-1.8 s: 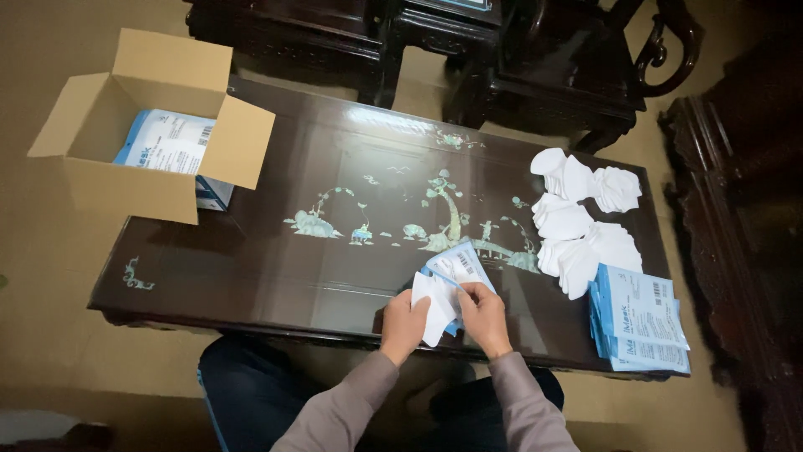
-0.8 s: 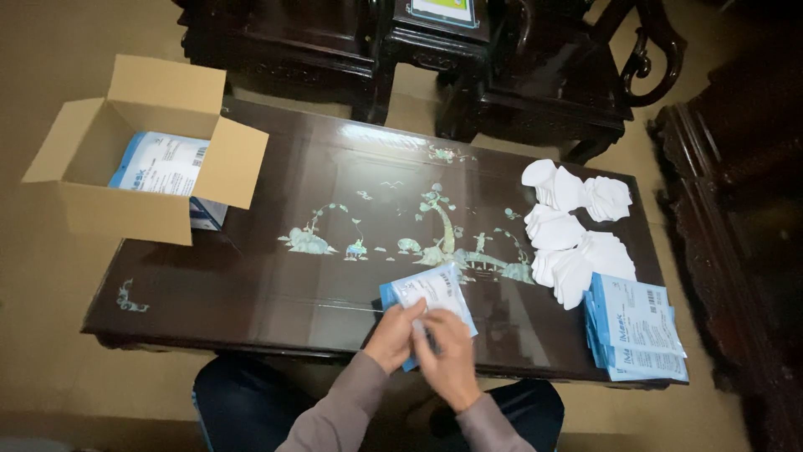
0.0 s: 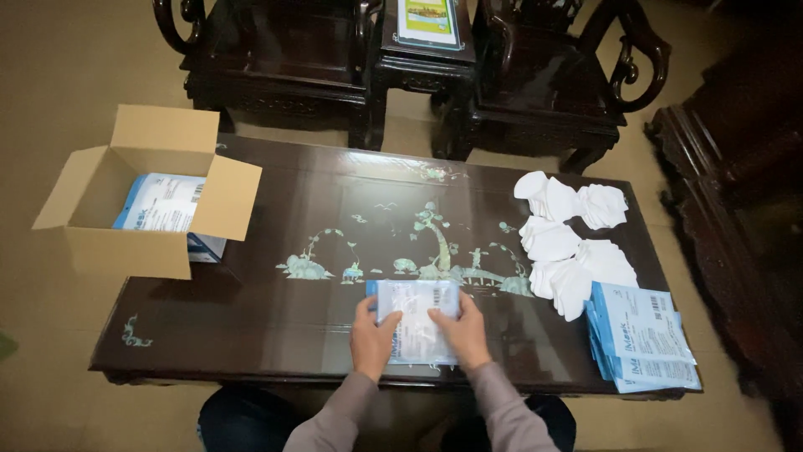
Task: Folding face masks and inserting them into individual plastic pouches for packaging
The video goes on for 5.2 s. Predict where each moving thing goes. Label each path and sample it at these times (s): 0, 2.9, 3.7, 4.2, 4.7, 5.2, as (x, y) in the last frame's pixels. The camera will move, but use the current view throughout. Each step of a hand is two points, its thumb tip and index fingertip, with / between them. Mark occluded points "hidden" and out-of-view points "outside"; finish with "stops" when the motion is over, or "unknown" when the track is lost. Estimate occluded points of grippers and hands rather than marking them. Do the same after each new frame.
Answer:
blue and white plastic pouch: (415, 321) (144, 195) hidden hidden (155, 197) (155, 197)
stack of white face masks: (560, 285) (560, 285) (560, 285) (560, 285) (553, 282) (444, 288)
left hand: (399, 315)/(378, 299) (192, 222)/(181, 188) (309, 271)/(300, 245) (349, 297)/(330, 279) (347, 300)/(328, 278) (371, 303)/(351, 283)

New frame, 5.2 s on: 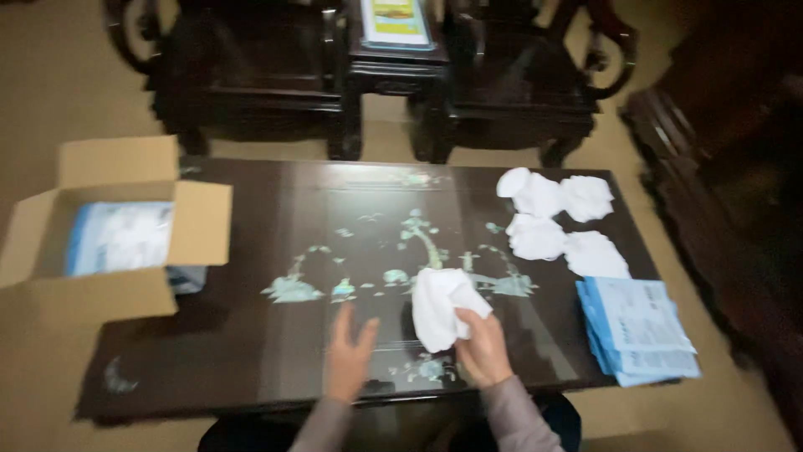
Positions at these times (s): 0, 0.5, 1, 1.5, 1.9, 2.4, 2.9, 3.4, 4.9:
stack of white face masks: (445, 306) (292, 305) (233, 309) stops
white face mask: hidden hidden hidden hidden hidden (226, 322) (358, 317) (397, 345) (359, 318)
left hand: (370, 328)/(347, 309) (291, 318)/(281, 309) (212, 328)/(186, 322) (239, 328)/(180, 322) (241, 325)/(199, 318) (224, 330)/(188, 330) (352, 335)/(359, 329) (388, 329)/(376, 321) (359, 317)/(358, 319)
right hand: (458, 313)/(452, 299) (418, 329)/(429, 306) (427, 333)/(441, 317) (429, 333)/(440, 317) (430, 334)/(440, 318) (429, 333)/(440, 317) (417, 321)/(408, 309) (401, 337)/(398, 324) (625, 332)/(643, 325)

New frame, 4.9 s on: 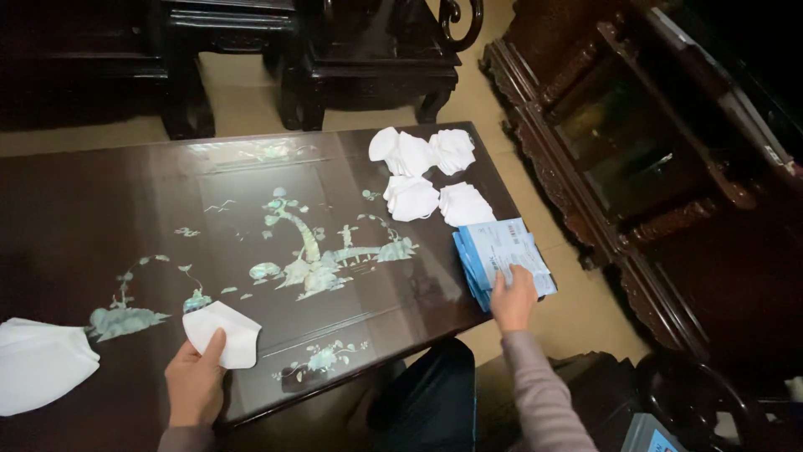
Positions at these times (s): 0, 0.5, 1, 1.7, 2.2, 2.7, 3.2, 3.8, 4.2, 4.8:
white face mask: (223, 334) (227, 338) (231, 342) (278, 324) (278, 326) hidden hidden hidden hidden hidden
blue and white plastic pouch: (508, 255) (516, 263) (378, 254) (306, 291) (294, 311) (276, 341) (289, 332) (298, 331) (370, 303) (371, 302)
left hand: (221, 334)/(222, 335) (225, 338)/(225, 334) (224, 339)/(227, 335) (276, 317)/(277, 316) (267, 314)/(284, 327) (277, 330)/(284, 313) (284, 323)/(268, 326) (271, 325)/(265, 334) (99, 372)/(44, 356) (43, 392)/(47, 379)
right hand: (495, 276)/(508, 266) (489, 276)/(493, 283) (392, 297)/(394, 297) (310, 312)/(314, 312) (287, 338)/(296, 341) (329, 307)/(336, 286) (300, 323)/(303, 290) (295, 334)/(293, 306) (365, 305)/(365, 285) (272, 366)/(268, 339)

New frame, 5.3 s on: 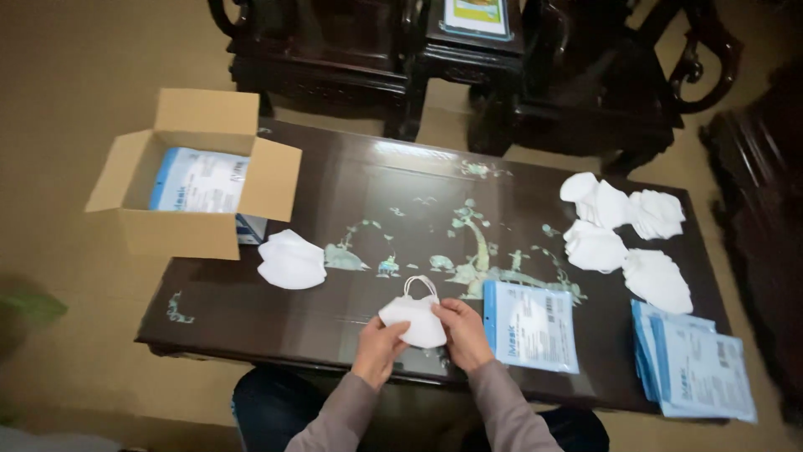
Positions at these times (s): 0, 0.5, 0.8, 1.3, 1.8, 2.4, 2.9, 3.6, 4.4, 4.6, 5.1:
blue and white plastic pouch: (531, 326) (531, 326) (531, 326) (531, 326) (531, 323) (484, 298) (474, 304) (443, 318) (451, 318) (454, 320) (538, 325)
white face mask: (415, 320) (419, 331) (419, 332) (418, 322) (420, 315) (444, 321) (447, 322) hidden hidden hidden hidden
left hand: (405, 319)/(399, 309) (416, 319)/(413, 305) (417, 321)/(411, 303) (417, 306)/(415, 301) (425, 305)/(421, 309) (442, 312)/(445, 316) (448, 318)/(451, 326) (444, 311)/(449, 306) (432, 312)/(424, 289) (425, 315)/(414, 289) (327, 285)/(305, 263)
right hand: (434, 306)/(437, 304) (429, 317)/(439, 318) (425, 320)/(429, 308) (432, 315)/(431, 314) (497, 314)/(520, 307) (464, 331)/(472, 328) (459, 318)/(465, 326) (485, 314)/(497, 301) (442, 317)/(450, 293) (444, 318)/(453, 294) (527, 322)/(534, 306)

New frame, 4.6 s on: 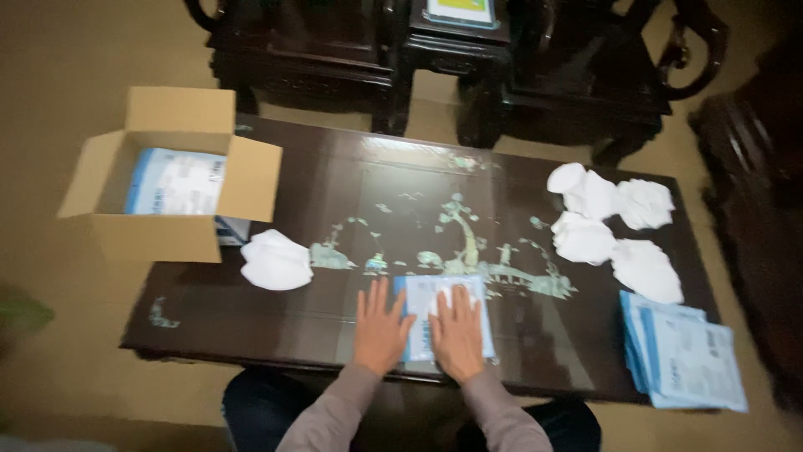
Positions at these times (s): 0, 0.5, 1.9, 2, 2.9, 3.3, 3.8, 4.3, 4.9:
blue and white plastic pouch: (443, 318) (528, 321) (527, 320) (527, 320) (527, 320) (530, 319) (487, 317) (481, 317) (467, 324)
white face mask: hidden hidden (412, 322) (411, 322) (407, 313) (409, 316) (437, 329) (446, 331) hidden
left hand: (414, 314)/(402, 288) (314, 286)/(290, 264) (399, 308)/(393, 301) (399, 312)/(397, 300) (409, 302)/(408, 306) (408, 304)/(406, 311) (434, 317)/(440, 320) (447, 323)/(442, 337) (450, 310)/(465, 320)
right hand: (433, 316)/(442, 292) (516, 318)/(524, 301) (421, 317)/(433, 311) (420, 315)/(430, 309) (432, 309)/(437, 307) (491, 318)/(511, 313) (461, 333)/(467, 325) (457, 329)/(462, 332) (443, 338)/(448, 342)

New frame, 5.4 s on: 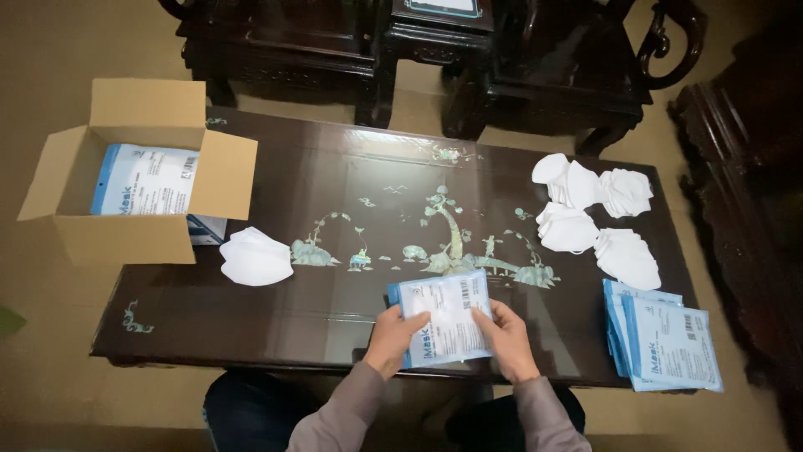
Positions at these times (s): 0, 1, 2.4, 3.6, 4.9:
blue and white plastic pouch: (442, 319) (463, 313) (526, 314) stops
white face mask: hidden hidden (258, 260) (387, 297) (393, 307)
left hand: (426, 314)/(426, 311) (378, 308)/(367, 281) (281, 279)/(275, 262) (370, 301)/(365, 298) (394, 297)/(395, 296)
right hand: (474, 313)/(473, 304) (447, 312)/(462, 289) (410, 314)/(421, 287) (430, 294)/(435, 281) (443, 301)/(448, 297)

